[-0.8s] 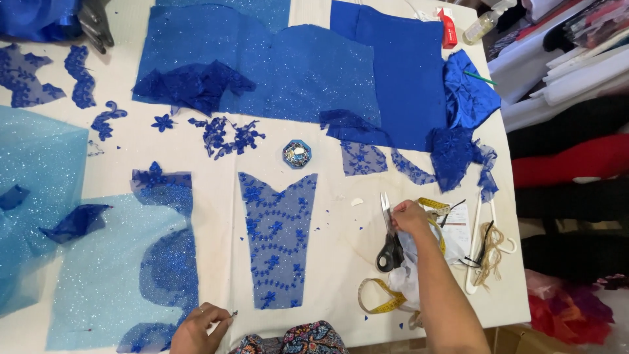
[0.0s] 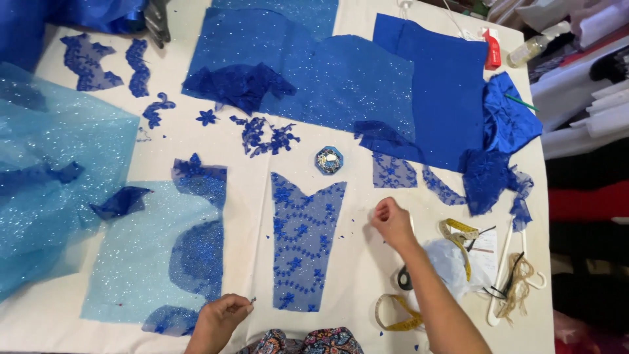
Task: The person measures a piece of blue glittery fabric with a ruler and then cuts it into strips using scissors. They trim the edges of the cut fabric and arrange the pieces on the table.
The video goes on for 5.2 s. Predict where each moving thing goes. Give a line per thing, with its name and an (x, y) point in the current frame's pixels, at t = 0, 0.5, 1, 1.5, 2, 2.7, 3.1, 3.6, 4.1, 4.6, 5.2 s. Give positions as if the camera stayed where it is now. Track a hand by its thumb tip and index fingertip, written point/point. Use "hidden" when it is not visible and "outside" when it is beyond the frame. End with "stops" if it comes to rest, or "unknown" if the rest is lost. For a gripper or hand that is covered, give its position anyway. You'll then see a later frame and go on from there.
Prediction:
small metal pins: (253, 301) (234, 266) (208, 263) (201, 268) (213, 263) hidden hidden hidden hidden hidden hidden
left hand: (250, 308)/(252, 310) (234, 272)/(234, 272) (205, 267)/(208, 265) (200, 271)/(204, 269) (212, 270)/(216, 269) (318, 156)/(324, 163) (320, 153)/(326, 156) (277, 224)/(278, 223) (167, 320)/(161, 307) (169, 265)/(143, 245) (115, 211)/(111, 204)
right hand: (373, 221)/(376, 214) (240, 263)/(237, 253) (211, 262)/(208, 259) (203, 273)/(204, 272) (216, 265)/(212, 264) (336, 270)/(336, 266) (355, 280)/(357, 277) (340, 283)/(341, 278) (254, 304)/(258, 291) (197, 189)/(194, 186) (194, 187)/(196, 184)

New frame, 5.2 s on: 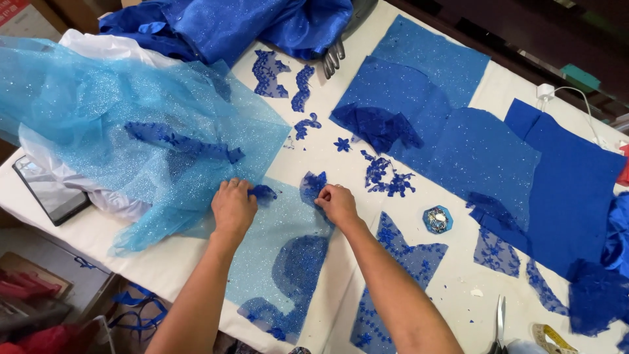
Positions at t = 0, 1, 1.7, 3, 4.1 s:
dark blue lace scrap: (262, 194) (267, 220) (270, 221) (313, 174) (313, 174)
left hand: (251, 199)/(249, 192) (256, 224)/(260, 209) (263, 220)/(265, 217) (215, 301)/(220, 276) (252, 322)/(256, 297)
right hand: (317, 202)/(319, 200) (280, 193)/(283, 192) (417, 225)/(422, 226) (228, 281)/(230, 277) (446, 225)/(447, 222)

